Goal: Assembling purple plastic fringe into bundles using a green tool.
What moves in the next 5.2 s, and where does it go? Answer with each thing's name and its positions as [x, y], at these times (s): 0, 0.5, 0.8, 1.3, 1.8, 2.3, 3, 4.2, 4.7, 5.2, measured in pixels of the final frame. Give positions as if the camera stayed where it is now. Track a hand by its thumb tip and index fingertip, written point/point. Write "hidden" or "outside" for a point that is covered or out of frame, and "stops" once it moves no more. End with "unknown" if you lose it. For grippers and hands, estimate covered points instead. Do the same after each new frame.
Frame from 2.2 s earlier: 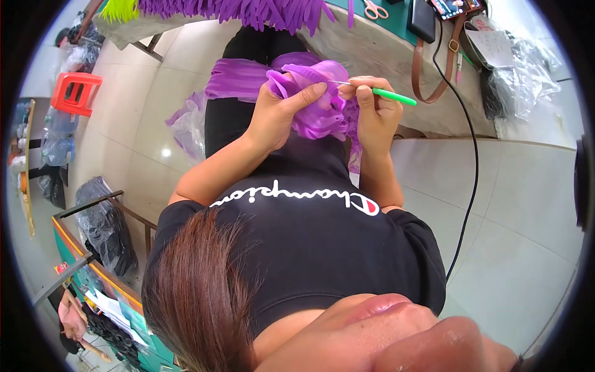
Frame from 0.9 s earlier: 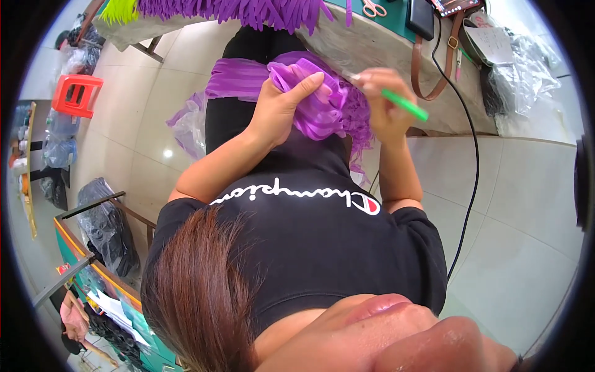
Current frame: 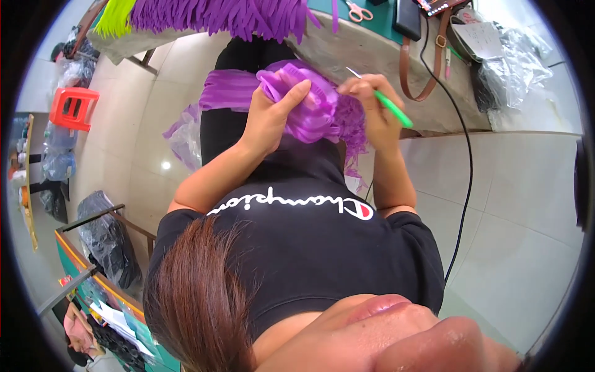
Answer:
green-handled pick tool: [386, 102] [443, 130] [434, 109] [410, 64] [376, 117] [379, 107] [423, 85] [362, 104] [384, 112] [369, 109]
bunched purple plastic fringe sheet: [307, 102] [329, 118] [325, 116] [337, 113] [313, 110] [315, 111] [318, 112] [318, 111] [324, 115] [318, 115]
left hand: [307, 84]/[308, 85] [309, 101]/[295, 49] [300, 90]/[285, 52] [347, 104]/[354, 83] [322, 88]/[327, 82] [320, 93]/[320, 85] [326, 99]/[334, 86] [319, 88]/[306, 95] [311, 79]/[319, 90] [335, 106]/[329, 103]
right hand: [351, 93]/[354, 93] [422, 122]/[433, 125] [512, 117]/[509, 116] [350, 29]/[382, 47] [363, 96]/[349, 92] [359, 95]/[344, 94] [403, 53]/[400, 50] [341, 91]/[347, 96] [352, 96]/[373, 101] [333, 89]/[357, 99]

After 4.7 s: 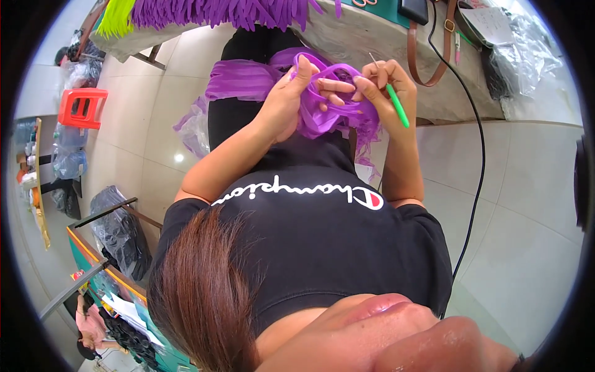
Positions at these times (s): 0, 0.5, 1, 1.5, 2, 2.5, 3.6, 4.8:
green-handled pick tool: [393, 97] [377, 94] [380, 84] [389, 107] [378, 109] [389, 97] [360, 112] [379, 108]
left hand: [315, 64]/[324, 75] [342, 91]/[336, 88] [342, 88]/[334, 87] [330, 78]/[330, 84] [326, 75]/[329, 74] [327, 76]/[324, 80] [324, 73]/[324, 72] [320, 69]/[321, 70]
right hand: [359, 81]/[381, 85] [339, 74]/[365, 84] [337, 66]/[365, 75] [399, 86]/[359, 98] [369, 81]/[346, 98] [374, 67]/[362, 76] [339, 83]/[338, 95] [370, 81]/[343, 97]

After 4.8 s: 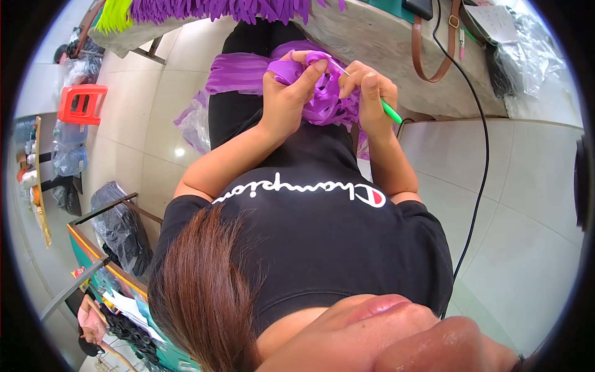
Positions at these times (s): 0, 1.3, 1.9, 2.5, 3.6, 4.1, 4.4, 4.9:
green-handled pick tool: [382, 104] [389, 108] [391, 104] [392, 100] [410, 77] [372, 108] [407, 78] [413, 87]
bunched purple plastic fringe sheet: [323, 93] [326, 93] [326, 95] [328, 93] [327, 99] [316, 93] [318, 93] [311, 89]
left hand: [322, 63]/[322, 64] [328, 66]/[327, 67] [327, 67]/[326, 64] [324, 67]/[323, 62] [306, 52]/[331, 69] [319, 64]/[320, 70] [328, 75]/[317, 71] [257, 41]/[278, 33]
right hand: [373, 76]/[344, 93] [374, 95]/[372, 98] [388, 86]/[370, 102] [367, 73]/[365, 93] [377, 52]/[395, 68] [332, 95]/[360, 102] [379, 39]/[368, 36] [381, 79]/[378, 83]

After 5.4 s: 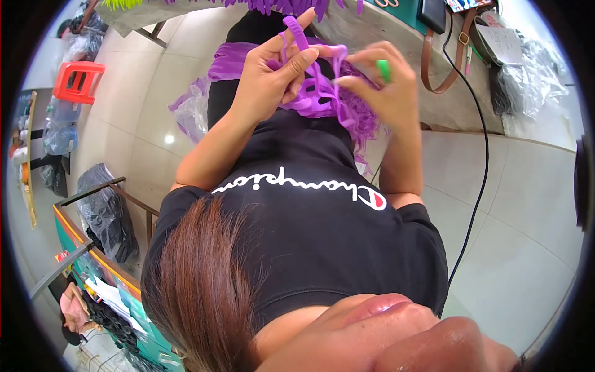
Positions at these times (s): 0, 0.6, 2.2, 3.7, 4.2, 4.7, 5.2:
green-handled pick tool: [383, 69] [438, 50] hidden outside [378, 88] [371, 106] [374, 100]
small pink-handled scissors: [386, 2] [386, 2] [386, 2] outside [363, 84] [351, 94] [355, 98]
bunched purple plastic fringe sheet: [321, 91] [317, 83] [346, 98] [336, 91] [326, 93] [325, 96] [323, 99]
narrow purple plastic strip: hidden hidden hidden [330, 57] [319, 51] [319, 50] [323, 57]
left hand: [310, 47]/[307, 13] [302, 57]/[305, 21] [359, 88]/[350, 61] [342, 71]/[340, 67] [325, 56]/[329, 49] [324, 56]/[325, 49] [327, 58]/[332, 54]
right hand: [346, 74]/[354, 60] [409, 42]/[410, 36] unknown

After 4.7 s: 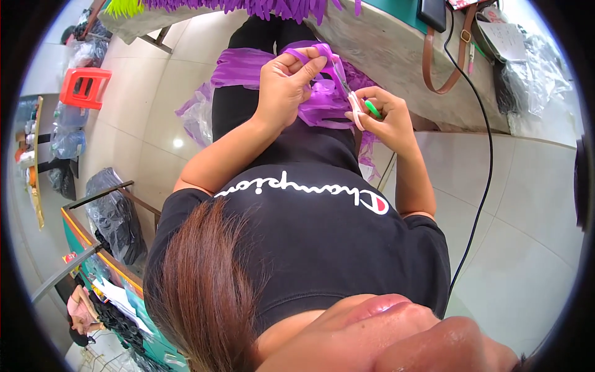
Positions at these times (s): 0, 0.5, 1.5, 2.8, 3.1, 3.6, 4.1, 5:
green-handled pick tool: [371, 108] [374, 101] [398, 104] [400, 69] [394, 86] [414, 94] [389, 125] [387, 121]
small pink-handled scissors: [351, 96] [355, 100] [391, 113] [402, 80] [397, 95] [408, 88] [376, 122] [371, 117]
bunched purple plastic fringe sheet: [324, 100] [322, 103] [326, 100] [343, 111] [343, 122] [337, 105] [336, 106] [338, 110]
narrow purple plastic strip: [316, 54] [320, 60] [322, 56] [346, 81] [350, 97] [337, 66] [334, 60] [337, 66]
left hand: [321, 60]/[322, 52] [324, 62]/[329, 57] [335, 77]/[331, 47] [337, 68]/[356, 82] [346, 79]/[359, 95] [350, 85]/[353, 69] [350, 88]/[348, 49] [354, 100]/[356, 60]
right hand: [355, 113]/[353, 98] [354, 115]/[350, 101] [379, 117]/[372, 104] [374, 101]/[383, 73] [370, 123]/[377, 87] [395, 95]/[398, 80] [379, 143]/[365, 137] [367, 137]/[360, 130]

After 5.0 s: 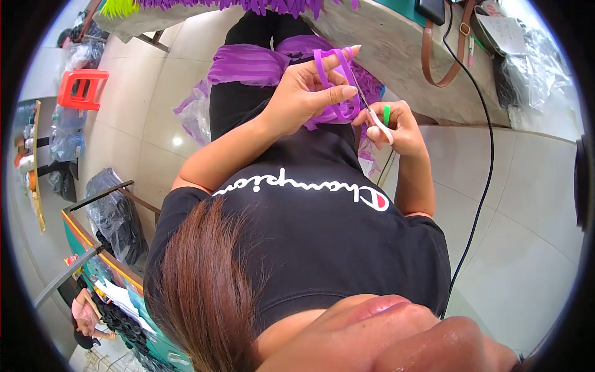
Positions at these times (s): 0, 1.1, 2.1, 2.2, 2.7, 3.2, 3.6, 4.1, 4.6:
green-handled pick tool: [387, 115] outside hidden hidden outside [335, 60] [495, 114] [515, 60] [349, 65]
small pink-handled scissors: [371, 112] outside hidden hidden outside outside outside outside hidden
bunched purple plastic fringe sheet: [337, 105] [318, 90] [284, 72] [288, 70] [298, 71] [311, 70] [344, 94] [331, 104] [307, 95]
narrow purple plastic strip: [335, 60] [308, 4] hidden hidden hidden hidden hidden hidden hidden
left hand: [353, 94]/[354, 53] [254, 36]/[258, 30] [274, 43]/[295, 48] [275, 41]/[295, 46] [294, 44]/[314, 48] [287, 32]/[311, 31] [318, 105]/[332, 62] [318, 95]/[334, 97] [301, 87]/[317, 61]
right hand: [367, 132]/[360, 125] outside unknown

